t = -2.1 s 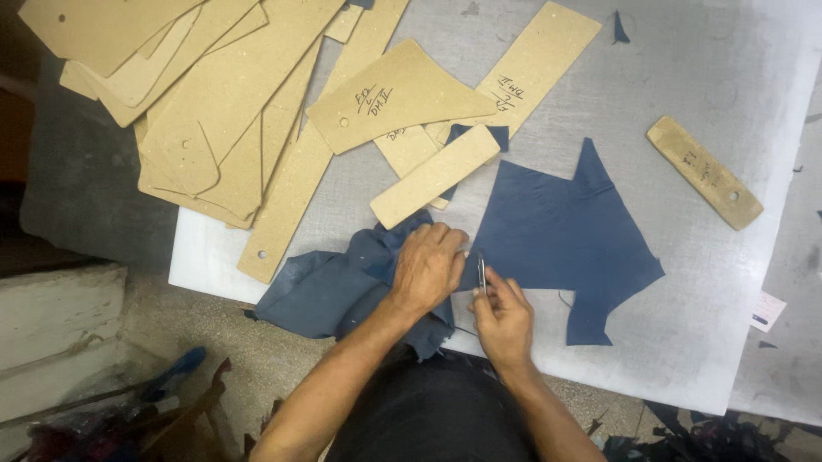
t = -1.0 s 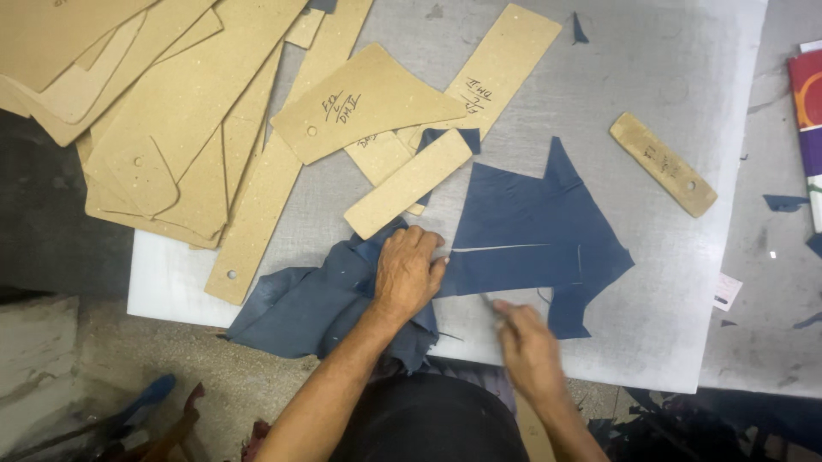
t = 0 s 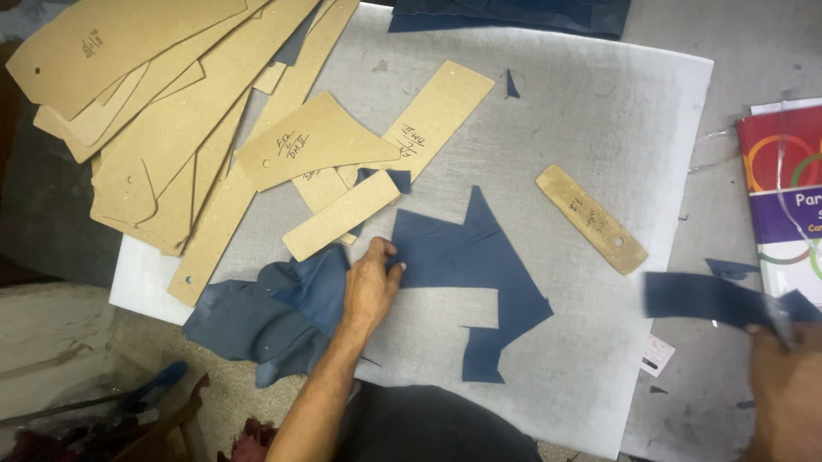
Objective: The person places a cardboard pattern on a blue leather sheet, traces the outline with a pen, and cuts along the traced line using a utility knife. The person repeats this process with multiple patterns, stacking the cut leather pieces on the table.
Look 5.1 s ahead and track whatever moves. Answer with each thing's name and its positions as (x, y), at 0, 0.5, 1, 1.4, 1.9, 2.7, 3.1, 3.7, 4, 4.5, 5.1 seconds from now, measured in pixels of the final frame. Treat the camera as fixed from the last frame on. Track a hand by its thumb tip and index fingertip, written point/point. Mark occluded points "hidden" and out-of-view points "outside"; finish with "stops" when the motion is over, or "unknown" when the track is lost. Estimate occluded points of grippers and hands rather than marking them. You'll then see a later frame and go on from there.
metal utility knife: (778, 321) (569, 299) (577, 292) (576, 293) (575, 293) (409, 230) (455, 233) (499, 260) (499, 287) (418, 272) (417, 312)
narrow plain cardboard pattern: (342, 216) (307, 200) (251, 186) stops
small rounded rectangular cardboard pattern: (321, 190) (335, 198) (349, 205) (343, 199) (438, 260) (427, 256) (435, 260) (439, 258) (440, 259) (447, 261) (452, 263)
left hand: (400, 264)/(390, 251) (383, 226)/(360, 192) (381, 235)/(369, 212) (355, 220)/(360, 189) (421, 296)/(431, 268) (467, 327)/(452, 278) (466, 327)/(456, 271) (450, 287)/(481, 242) (449, 288)/(481, 244) (472, 246)/(475, 246) (455, 257)/(490, 250)
right hand: (721, 329)/(753, 342) (566, 295)/(571, 297) (575, 289)/(579, 292) (576, 290)/(580, 290) (576, 292)/(578, 291) (432, 248)/(417, 223) (486, 254)/(467, 230) (496, 269)/(503, 248) (497, 299)/(502, 277) (416, 287)/(424, 267) (432, 332)/(426, 310)

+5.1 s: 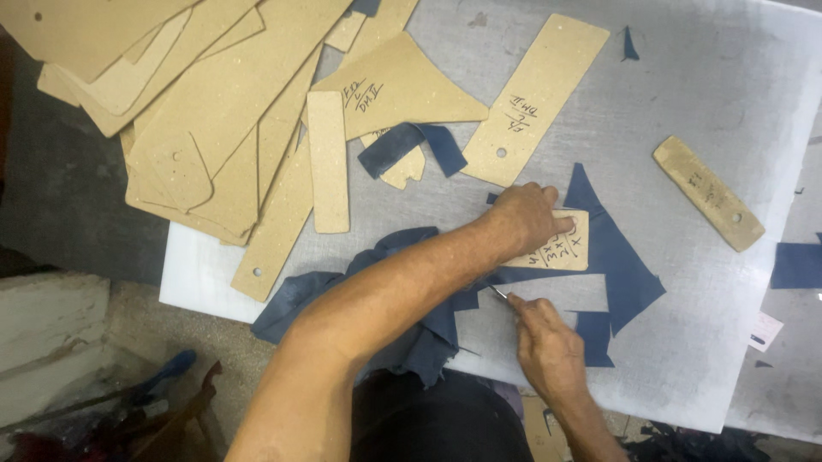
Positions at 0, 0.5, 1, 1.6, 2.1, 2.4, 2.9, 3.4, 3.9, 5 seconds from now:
metal utility knife: (501, 294) (520, 266) (595, 281) (552, 253) (542, 230) (535, 241) (576, 261) (621, 283) (647, 261) (679, 256)
irregular blue leather sheet: (614, 254) (614, 254) (614, 254) (597, 220) (554, 205) (527, 215) (539, 249) (592, 275) (612, 268) (675, 295)
small rounded rectangular cardboard pattern: (542, 241) (538, 237) (518, 172) (431, 109) stops
small blue leather rectangle: hidden hidden (531, 235) (523, 245) (481, 261) (514, 116) outside hidden hidden hidden
left hand: (533, 233)/(569, 226) (511, 244)/(562, 226) (467, 189)/(505, 154) (519, 235)/(519, 205) (473, 252)/(463, 242) (520, 107)/(521, 92) (622, 22)/(633, 1) (573, 230)/(556, 222) (533, 238)/(523, 234) (380, 191)/(358, 157)
right hand: (520, 314)/(511, 291) (553, 282)/(528, 262) (599, 288)/(601, 270) (558, 254)/(563, 244) (557, 223)/(557, 214) (549, 239)/(547, 221) (610, 255)/(616, 245) (621, 290)/(627, 289) (632, 264)/(648, 247) (662, 247)/(664, 239)

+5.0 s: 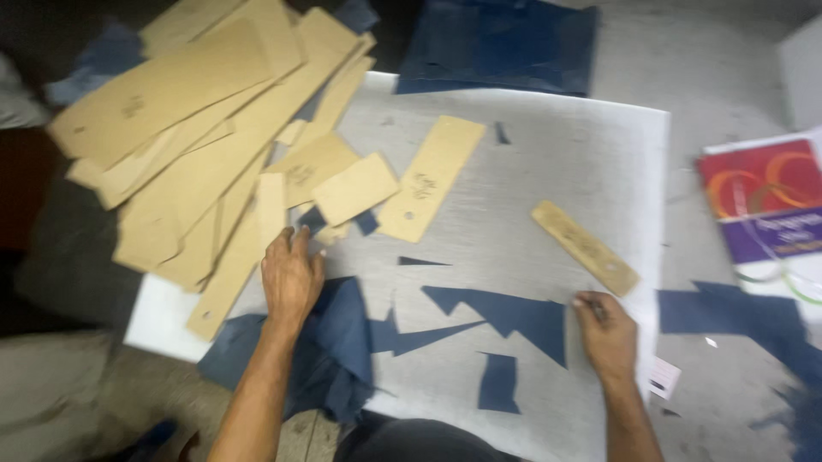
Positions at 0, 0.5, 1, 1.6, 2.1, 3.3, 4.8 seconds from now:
metal utility knife: (593, 308) (591, 289) (627, 308) (564, 319) (523, 304) (492, 329) (529, 343)
narrow plain cardboard pattern: (271, 212) (266, 223) (497, 311) (510, 313) (493, 310) (514, 312) (428, 236)
left hand: (325, 255)/(306, 228) (290, 257)/(256, 234) (449, 321)/(468, 288) (465, 314)/(485, 295) (514, 381)/(511, 325) (473, 316)/(492, 311) (471, 294)/(471, 290)
right hand: (577, 300)/(580, 294) (575, 284)/(585, 286) (620, 325)/(625, 310) (584, 342)/(574, 319) (559, 326)/(541, 305) (525, 350)/(508, 330) (525, 353)/(533, 341)

